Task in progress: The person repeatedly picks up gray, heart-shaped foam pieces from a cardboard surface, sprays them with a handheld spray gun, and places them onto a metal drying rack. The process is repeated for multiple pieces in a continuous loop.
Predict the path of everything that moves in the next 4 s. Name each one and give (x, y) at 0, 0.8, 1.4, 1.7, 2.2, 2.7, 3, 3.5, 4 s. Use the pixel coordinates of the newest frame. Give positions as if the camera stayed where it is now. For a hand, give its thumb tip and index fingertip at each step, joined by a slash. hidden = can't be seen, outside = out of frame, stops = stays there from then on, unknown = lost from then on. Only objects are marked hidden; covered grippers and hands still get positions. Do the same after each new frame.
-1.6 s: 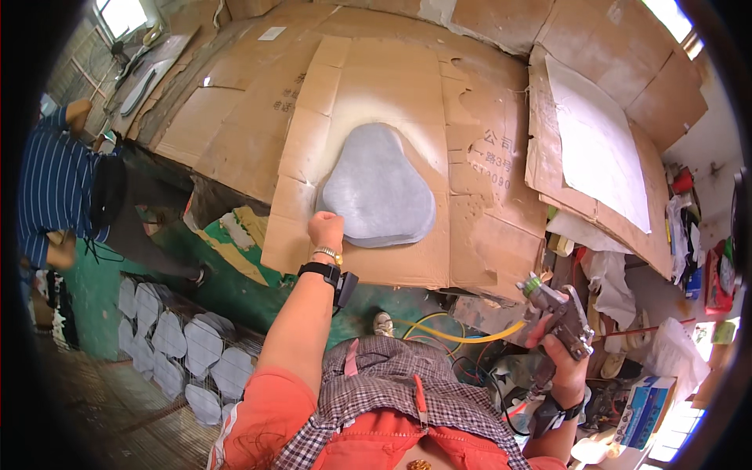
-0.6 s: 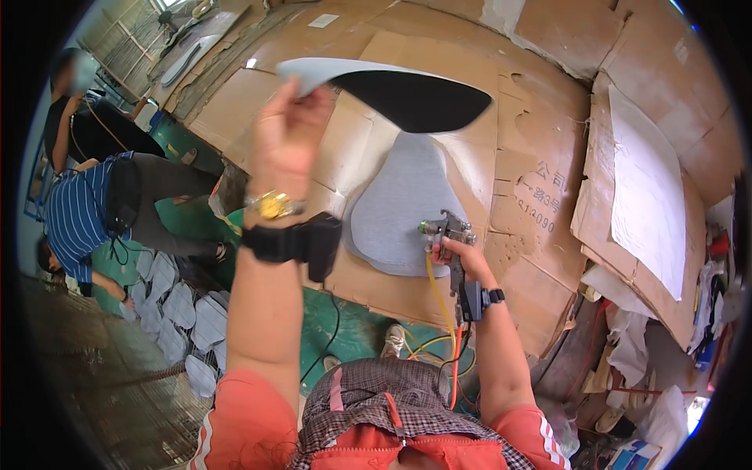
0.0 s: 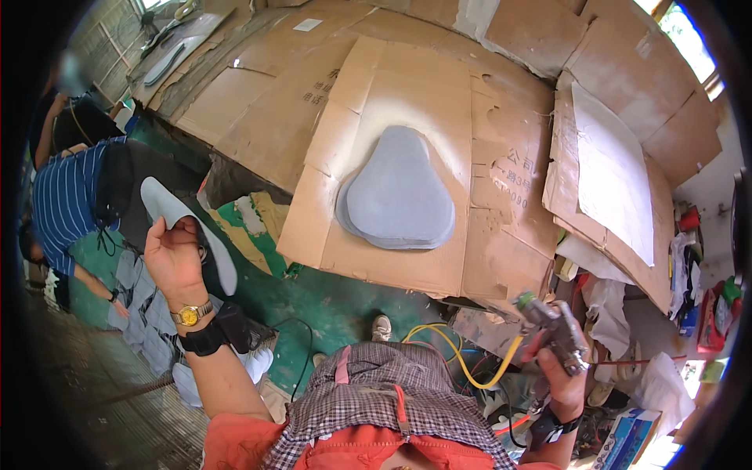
metal spray gun with yellow hose: (556, 329) (543, 334) (518, 346) (539, 320) (547, 351) (552, 338) (547, 373) (551, 390) (416, 350)
gray heart-shaped foam piece: (190, 229) (199, 262) (213, 253) (205, 264) (227, 252) (222, 257) (221, 254) (198, 281) (178, 341)
left hand: (159, 220)/(163, 203) (157, 246)/(155, 224) (158, 244)/(155, 221) (159, 250)/(156, 227) (170, 244)/(167, 219) (174, 242)/(172, 217) (164, 248)/(162, 224) (149, 275)/(145, 253) (165, 367)/(154, 358)
right hand: (542, 352)/(553, 307) (522, 352)/(540, 311) (494, 366)/(510, 319) (520, 334)/(518, 326) (522, 372)/(542, 326) (529, 359)/(548, 315) (526, 392)/(544, 354) (528, 408)/(550, 372) (415, 374)/(415, 362)

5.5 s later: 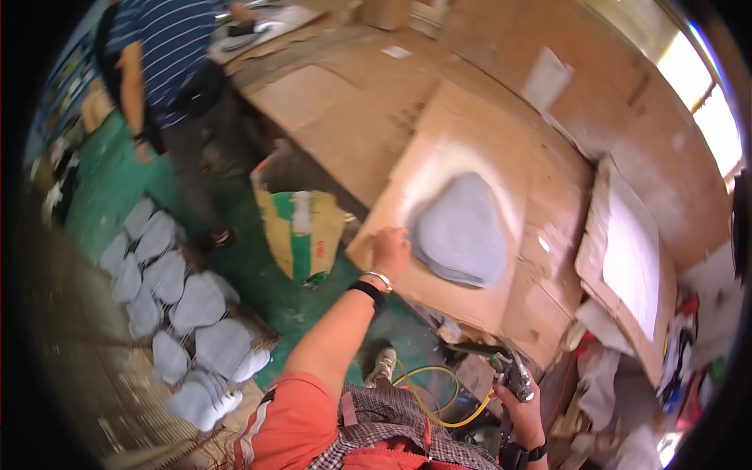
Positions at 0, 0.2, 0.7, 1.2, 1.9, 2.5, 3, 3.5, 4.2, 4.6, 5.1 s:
metal spray gun with yellow hose: (512, 372) (533, 380) (528, 348) (458, 338) (391, 355) (565, 373) (579, 410) (589, 397) (592, 372) (574, 400) (582, 400)
gray heart-shaped foam piece: (462, 230) (475, 236) (495, 207) (242, 285) (225, 343) (217, 339) stops
left hand: (406, 242)/(405, 233) (428, 242)/(423, 232) (467, 193)/(468, 184) (235, 298)/(234, 275) (232, 369)/(237, 387) (239, 298)/(247, 298) (297, 259)/(305, 260) (297, 265)/(301, 263) (302, 265)/(307, 262) (369, 238)/(370, 233) (401, 241)/(403, 237)
right hand: (499, 391)/(506, 371) (519, 390)/(526, 374) (516, 359)/(521, 339) (450, 354)/(451, 345) (388, 373)/(385, 356) (542, 390)/(553, 361) (562, 420)/(572, 389) (574, 407)/(586, 383) (575, 382)/(583, 362) (561, 412)/(573, 381) (571, 408)/(581, 379)

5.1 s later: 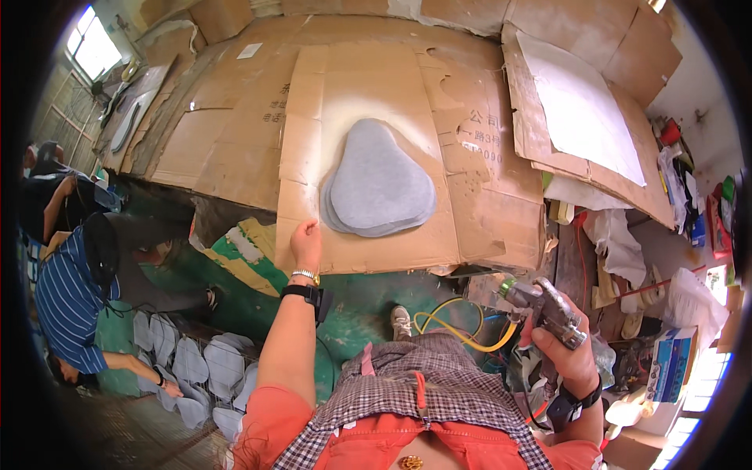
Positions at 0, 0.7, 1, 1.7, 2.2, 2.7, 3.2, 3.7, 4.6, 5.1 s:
metal spray gun with yellow hose: (549, 310) (549, 288) (563, 304) (555, 269) (423, 284) (289, 354) (276, 366) (370, 340) (545, 287) (533, 309)
gray heart-shaped foam piece: (380, 181) (380, 181) (382, 181) (380, 170) (248, 260) (223, 415) (225, 439) (232, 429) stops
left hand: (317, 227)/(317, 222) (336, 215)/(331, 208) (340, 209)/(338, 203) (351, 187)/(348, 170) (244, 298)/(228, 266) (227, 422)/(219, 420) (248, 446)/(247, 443) (250, 381)/(249, 377) (273, 296)/(269, 288) (271, 302)/(267, 294)
right hand: (535, 328)/(539, 284) (536, 312)/(538, 263) (551, 323)/(553, 277) (545, 294)/(544, 251) (426, 309)/(414, 280) (298, 371)/(293, 356) (286, 381)/(278, 366) (370, 364)/(362, 325) (528, 315)/(532, 273) (518, 333)/(519, 288)

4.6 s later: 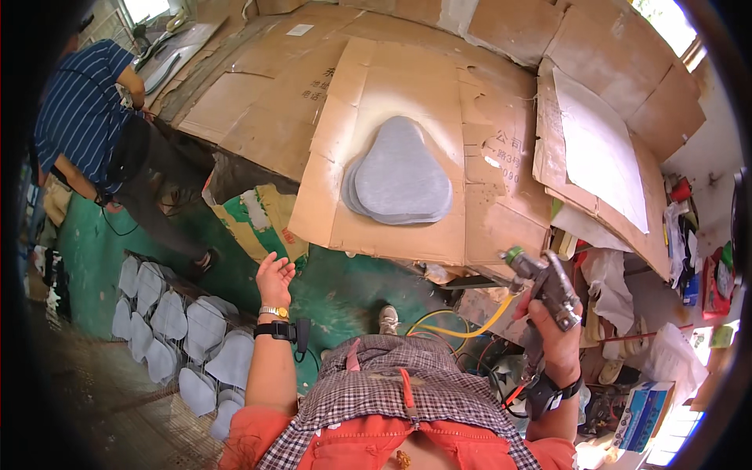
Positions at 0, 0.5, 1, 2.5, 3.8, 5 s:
metal spray gun with yellow hose: (549, 286) (536, 303) (560, 291) (555, 307) (571, 277) (312, 307)
gray heart-shaped foam piece: (402, 173) (402, 173) (402, 173) (402, 173) (412, 165) (179, 327)
left hand: (277, 261)/(274, 253) (273, 266)/(271, 259) (286, 256)/(283, 248) (354, 199)/(351, 195) (386, 169)/(387, 153) (179, 338)/(173, 339)
right hand: (530, 308)/(538, 272) (519, 322)/(525, 282) (542, 308)/(550, 278) (543, 327)/(547, 287) (558, 295)/(561, 270) (316, 329)/(312, 301)

